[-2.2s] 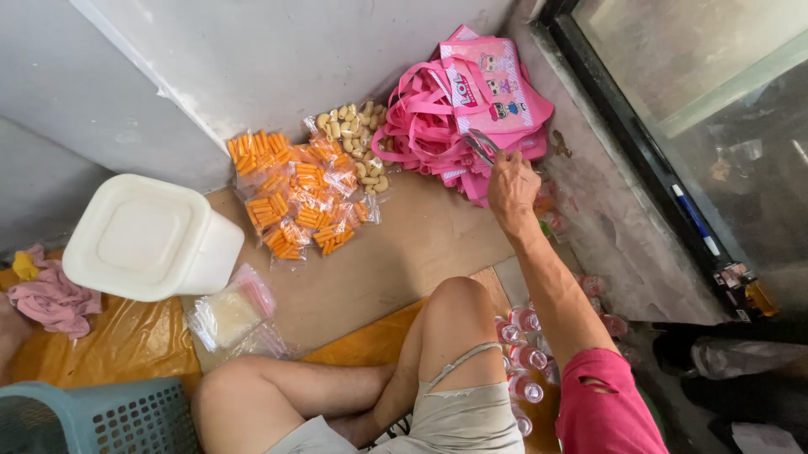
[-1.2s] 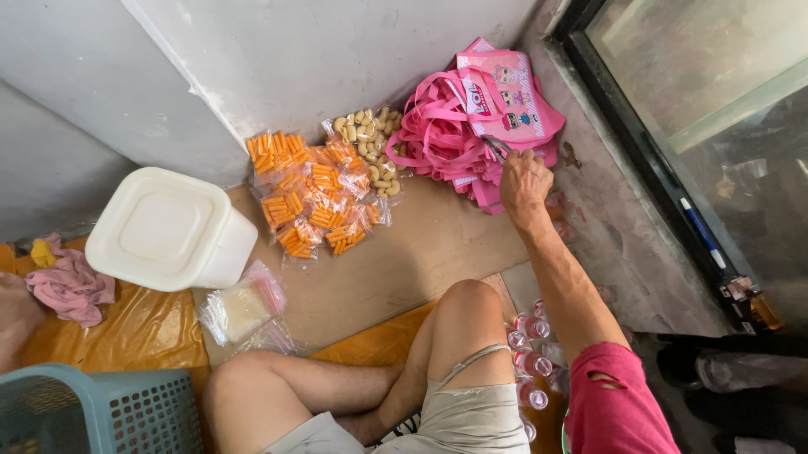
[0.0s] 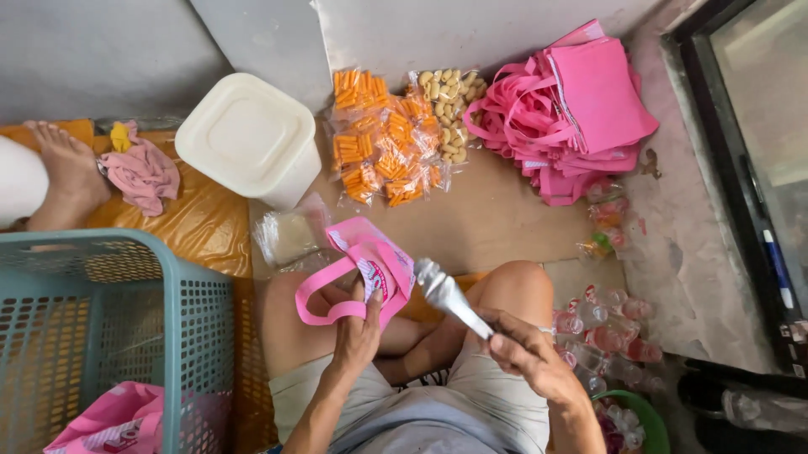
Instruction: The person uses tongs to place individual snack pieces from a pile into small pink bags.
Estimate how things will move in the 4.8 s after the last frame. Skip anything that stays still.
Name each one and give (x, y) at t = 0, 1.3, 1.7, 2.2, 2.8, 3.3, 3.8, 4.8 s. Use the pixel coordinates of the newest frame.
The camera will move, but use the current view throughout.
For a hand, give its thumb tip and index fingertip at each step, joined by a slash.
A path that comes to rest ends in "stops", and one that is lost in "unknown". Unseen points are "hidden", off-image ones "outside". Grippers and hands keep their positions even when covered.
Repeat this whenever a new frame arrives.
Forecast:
metal tongs: (454, 300) (447, 266) (460, 249) (464, 237) (463, 223) (577, 225) (607, 285) (439, 229)
small pink printed bag: (371, 265) (406, 304) (424, 285) (416, 264) (427, 271) (413, 271) (446, 261) (411, 270)
left hand: (379, 291)/(371, 269) (417, 315)/(421, 301) (428, 296)/(429, 283) (383, 283)/(382, 277) (405, 313)/(390, 281) (389, 297)/(385, 275) (408, 296)/(413, 265) (379, 298)/(369, 266)
right hand: (487, 336)/(477, 337) (422, 302)/(427, 304) (434, 280)/(440, 282) (453, 276)/(460, 276) (461, 257)/(465, 255) (560, 262)/(568, 261) (594, 313)/(606, 314) (445, 266)/(459, 258)

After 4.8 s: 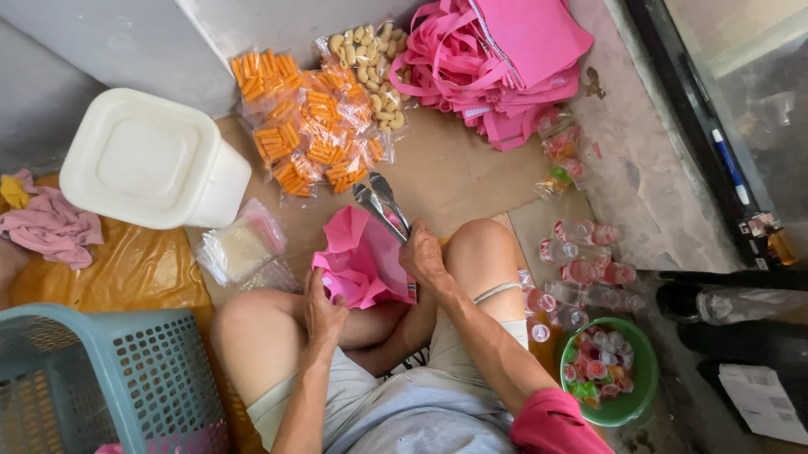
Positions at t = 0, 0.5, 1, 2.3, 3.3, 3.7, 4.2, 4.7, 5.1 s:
metal tongs: (385, 211) (555, 164) (584, 190) (394, 243) (419, 139) (411, 255) (383, 230) (373, 201) (371, 203)
packet of pale snacks: hidden hidden hidden (376, 113) (394, 94) (351, 243) (351, 272) hidden hidden
right hand: (399, 247)/(412, 235) (548, 181)/(539, 208) (578, 209)/(567, 226) (414, 265)/(419, 248) (437, 164)/(435, 164) (445, 277)/(443, 272) (404, 253)/(413, 235) (383, 217)/(397, 217) (380, 219)/(391, 219)

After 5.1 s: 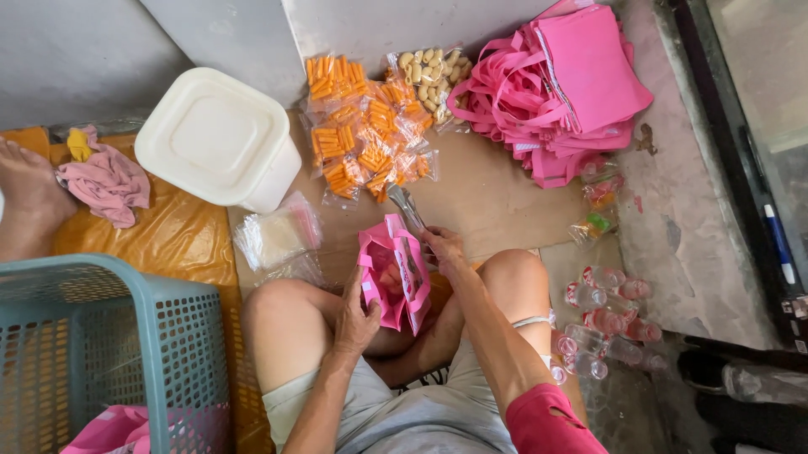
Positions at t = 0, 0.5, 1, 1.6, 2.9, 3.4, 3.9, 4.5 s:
metal tongs: (410, 213) (405, 212) (435, 270) (462, 246) (414, 235) (444, 228) (405, 242) (405, 245)
packet of orange sticks: (383, 184) (379, 193) (387, 263) (381, 278) (385, 278) (396, 279) hidden hidden
left hand: (375, 302)/(362, 264) (375, 302)/(362, 264) (371, 296)/(355, 260) (371, 296)/(354, 260) (365, 285)/(358, 262) (372, 289)/(369, 270) (386, 284)/(381, 275) (390, 276)/(387, 275)
right hand: (417, 230)/(426, 231) (415, 227)/(419, 227) (449, 291)/(456, 277) (470, 277)/(485, 264) (421, 270)/(434, 267) (423, 273)/(430, 269) (406, 283)/(410, 276) (398, 288)/(401, 286)

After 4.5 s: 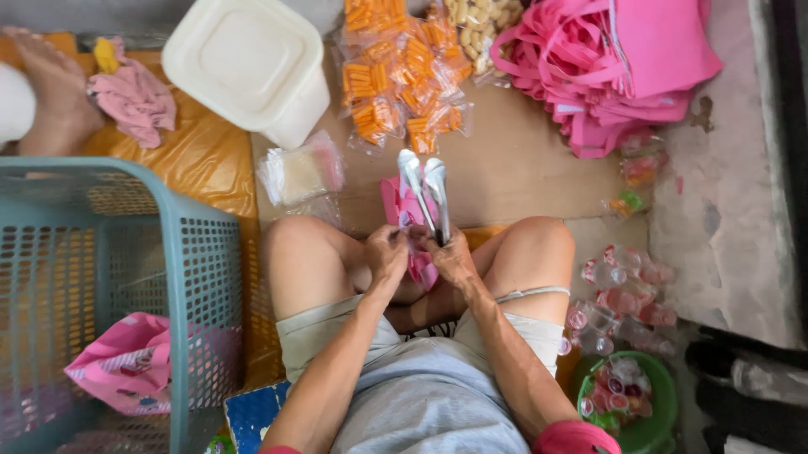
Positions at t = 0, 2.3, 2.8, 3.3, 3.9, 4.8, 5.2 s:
metal tongs: (428, 198) (657, 134) (663, 110) (676, 95) (504, 253) (436, 200) (485, 168)
small pink printed bag: (667, 43) (667, 43) (667, 43) (687, 5) (456, 231) (438, 225) (419, 191)
right hand: (416, 241)/(419, 239) (643, 164)/(677, 152) (648, 154)/(688, 129) (668, 127)/(685, 123) (518, 283)/(518, 260) (420, 249)/(440, 226) (489, 210)/(499, 201)

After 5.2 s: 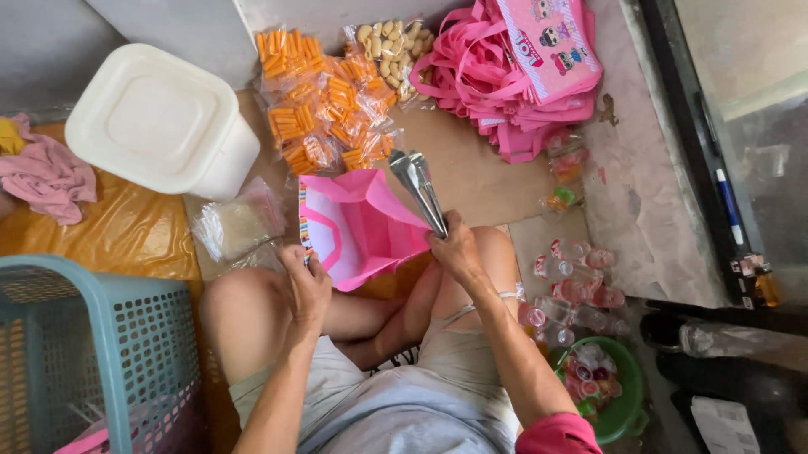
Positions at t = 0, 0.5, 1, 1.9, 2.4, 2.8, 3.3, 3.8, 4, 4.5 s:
metal tongs: (420, 194) (557, 209) (552, 222) (401, 264) (395, 184) (374, 195) (400, 242) (404, 175) (422, 96) (388, 75)
small pink printed bag: (360, 227) (372, 239) (383, 238) (361, 246) (360, 246) (354, 248) (350, 249) (356, 246) stops
packet of orange sticks: (360, 158) (360, 158) (360, 158) (360, 158) (360, 158) (347, 177) (343, 233) (355, 247) (356, 247) (353, 241)
packet of colorful jelly cups: (562, 198) (562, 198) (567, 198) (379, 242) (361, 257) (357, 257) hidden hidden hidden hidden
left hand: (312, 256)/(304, 251) (344, 258)/(352, 240) (354, 261)/(358, 243) (348, 280)/(339, 252) (337, 283)/(329, 254) (335, 284)/(324, 255) (329, 277)/(320, 247) (330, 282)/(323, 252) (335, 285)/(327, 254) (339, 294)/(328, 259)
right hand: (431, 234)/(440, 224) (576, 217)/(533, 229) (560, 225)/(538, 228) (420, 270)/(422, 275) (407, 200)/(419, 208) (383, 204)/(391, 207) (418, 255)/(418, 239) (429, 201)/(436, 172) (431, 122)/(427, 127) (391, 93)/(394, 98)

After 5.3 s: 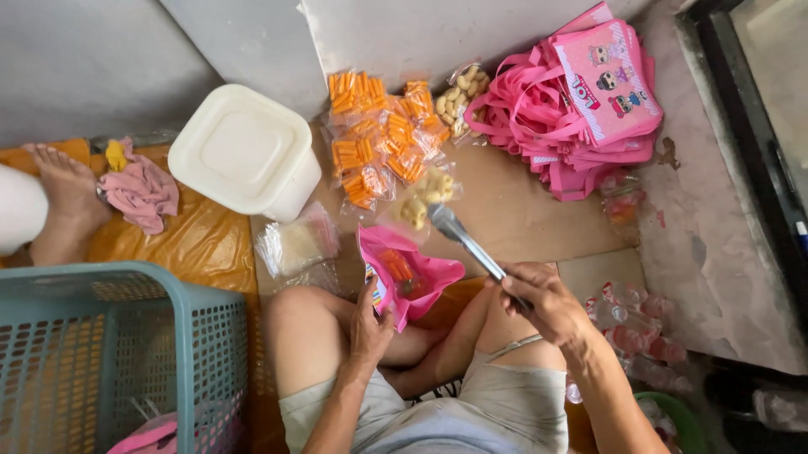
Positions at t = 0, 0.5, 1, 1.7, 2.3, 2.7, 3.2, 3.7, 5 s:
metal tongs: (472, 247) (443, 306) (612, 261) (641, 271) (388, 247) (420, 241) (438, 234) (418, 249) (430, 235)
small pink printed bag: (404, 275) (401, 275) (402, 272) (402, 280) (399, 283) (391, 278) (399, 277) (397, 276) (385, 269)
packet of pale snacks: (425, 198) (402, 267) (390, 263) (388, 266) (374, 266) (377, 264) hidden hidden hidden
small pink drink bottle: hidden hidden hidden (599, 302) (401, 287) (388, 289) hidden hidden hidden
left hand: (386, 311)/(376, 275) (379, 318)/(370, 277) (387, 316)/(376, 276) (404, 339)/(367, 275) (379, 308)/(369, 280) (378, 303)/(366, 278) (385, 295)/(367, 283) (382, 290)/(376, 276) (396, 290)/(397, 281)
right hand: (504, 282)/(493, 267) (472, 323)/(468, 311) (608, 298)/(606, 299) (612, 306)/(635, 314) (399, 286)/(417, 277) (437, 276)/(444, 268) (419, 277)/(429, 277) (441, 280)/(444, 272) (409, 273)/(417, 277)

